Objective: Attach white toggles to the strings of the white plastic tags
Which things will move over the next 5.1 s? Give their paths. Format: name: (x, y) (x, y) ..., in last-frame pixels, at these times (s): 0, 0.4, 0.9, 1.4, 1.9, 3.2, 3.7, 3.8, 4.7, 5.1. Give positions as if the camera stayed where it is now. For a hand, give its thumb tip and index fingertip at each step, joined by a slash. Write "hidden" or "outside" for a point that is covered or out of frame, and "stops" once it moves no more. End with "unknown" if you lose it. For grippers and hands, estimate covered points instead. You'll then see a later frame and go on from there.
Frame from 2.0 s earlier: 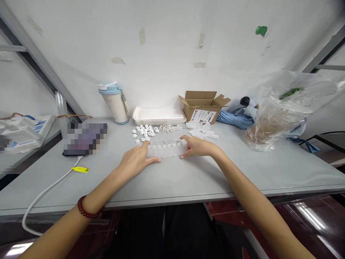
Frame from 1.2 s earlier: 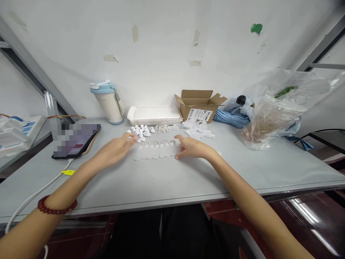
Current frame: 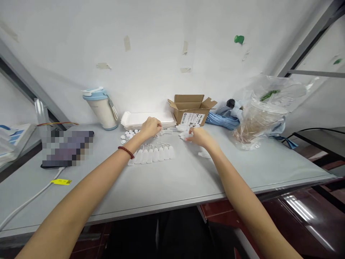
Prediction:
white plastic tag: (185, 136) (184, 135) (173, 134) (170, 134) (169, 134) (173, 140) (177, 147) (177, 147) (176, 150) (176, 150)
left hand: (160, 128)/(162, 128) (158, 118)/(157, 117) (165, 130)/(164, 130) (163, 129)/(162, 130) (167, 132)/(167, 133) (177, 145)/(176, 135) (180, 154)/(177, 144) (180, 155)/(177, 145) (179, 156)/(178, 150) (179, 157)/(177, 149)
right hand: (187, 139)/(190, 135) (187, 141)/(189, 139) (175, 138)/(177, 138) (173, 138)/(175, 137) (171, 138)/(172, 137) (171, 139)/(172, 141) (176, 146)/(182, 151) (177, 146)/(182, 151) (179, 147)/(182, 151) (180, 148)/(183, 151)

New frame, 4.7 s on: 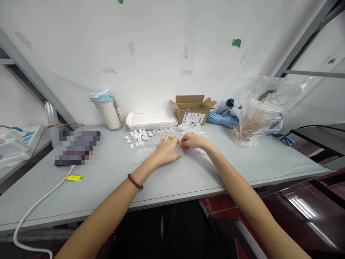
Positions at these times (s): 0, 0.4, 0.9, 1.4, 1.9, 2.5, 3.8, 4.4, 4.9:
white plastic tag: (202, 151) (202, 151) (207, 150) (183, 134) (179, 133) (178, 133) (176, 134) (176, 134) (173, 135)
left hand: (182, 154)/(180, 148) (182, 155)/(180, 147) (153, 128)/(155, 129) (154, 137)/(161, 135) (153, 133)/(160, 130) (155, 129)/(158, 126) (156, 129)/(158, 127) (158, 128)/(159, 128) (170, 133)/(170, 132)
right hand: (181, 146)/(184, 149) (182, 146)/(185, 149) (209, 154)/(204, 149) (182, 137)/(182, 135) (179, 136)/(179, 134) (179, 135)/(174, 130) (177, 137)/(173, 132) (175, 138)/(171, 134) (173, 139)/(170, 132)

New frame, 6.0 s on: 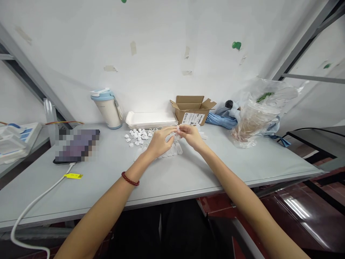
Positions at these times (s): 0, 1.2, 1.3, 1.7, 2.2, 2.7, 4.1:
white plastic tag: (177, 135) (184, 144) (184, 144) (183, 146) stops
left hand: (173, 136)/(180, 132) (186, 150)/(184, 143) (186, 150)/(184, 143) (185, 151)/(183, 143) (187, 153)/(183, 142) (150, 133)/(156, 133) (156, 130)/(158, 127)
right hand: (176, 132)/(175, 130) (183, 145)/(186, 145) (183, 146)/(185, 145) (183, 147)/(185, 146) (183, 146)/(185, 146) (184, 130)/(180, 129) (185, 127)/(185, 127)

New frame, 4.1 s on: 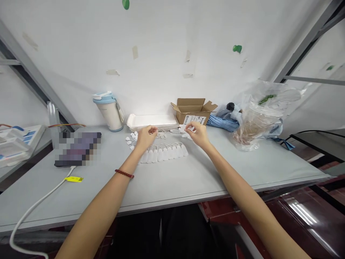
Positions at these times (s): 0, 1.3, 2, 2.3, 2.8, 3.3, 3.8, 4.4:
white plastic tag: (186, 129) (174, 131) (173, 133) (175, 133) (182, 134) (183, 142) (186, 145) (187, 149)
left hand: (157, 132)/(159, 130) (170, 128)/(169, 129) (174, 133)/(172, 132) (175, 136)/(174, 130) (186, 137)/(187, 130) (189, 146)/(185, 138) (191, 151)/(187, 144) (191, 154)/(188, 146)
right hand: (186, 129)/(186, 130) (174, 133)/(176, 130) (174, 137)/(171, 131) (176, 135)/(175, 131) (183, 132)/(182, 130) (185, 140)/(188, 144) (187, 146)/(192, 148) (187, 147)/(193, 150)

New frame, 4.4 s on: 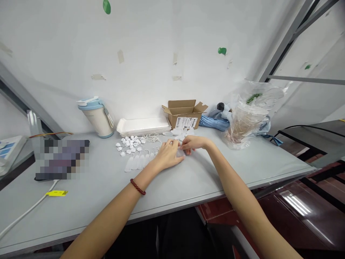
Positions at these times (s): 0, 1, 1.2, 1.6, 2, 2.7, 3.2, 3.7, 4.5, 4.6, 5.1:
white plastic tag: hidden hidden hidden hidden hidden (179, 132) (178, 136) (177, 135) (162, 140) (160, 141) (160, 142)
left hand: (183, 157)/(180, 148) (183, 157)/(181, 147) (183, 156)/(182, 147) (183, 156)/(181, 147) (183, 156)/(181, 147) (150, 138)/(154, 136) (151, 145)/(159, 141) (142, 130)/(147, 126) (154, 138)/(153, 136) (155, 139)/(154, 137) (156, 138)/(158, 141)
right hand: (180, 150)/(186, 152) (180, 150)/(186, 153) (180, 150)/(186, 151) (181, 150)/(184, 151) (180, 150)/(183, 152) (182, 132)/(181, 133) (183, 137)/(179, 136) (181, 140)/(177, 135) (164, 142)/(161, 137) (162, 144)/(158, 139) (161, 145)/(157, 139)

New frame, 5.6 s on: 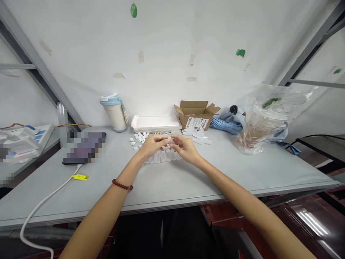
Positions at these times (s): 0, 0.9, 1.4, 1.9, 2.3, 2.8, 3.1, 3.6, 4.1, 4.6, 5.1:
white plastic tag: (170, 142) (155, 170) (145, 180) stops
white plastic tag: hidden hidden hidden hidden hidden (186, 140) (186, 139) (186, 138) (185, 137) (185, 136) (173, 137)
left hand: (171, 139)/(172, 143) (156, 176)/(156, 163) (143, 187)/(146, 177) (143, 185)/(144, 177) (153, 141)/(154, 143) (158, 140)/(166, 139) (158, 143)/(164, 142) (149, 137)/(158, 133) (151, 132)/(157, 126) (152, 133)/(159, 125) (160, 137)/(169, 132)
right hand: (170, 144)/(168, 138) (157, 169)/(154, 166) (154, 181)/(148, 175) (155, 181)/(148, 175) (163, 161)/(160, 161) (188, 138)/(185, 137) (187, 140)/(185, 138) (189, 141)/(186, 137) (188, 139)/(185, 135) (188, 138)/(185, 135) (175, 140)/(176, 134)

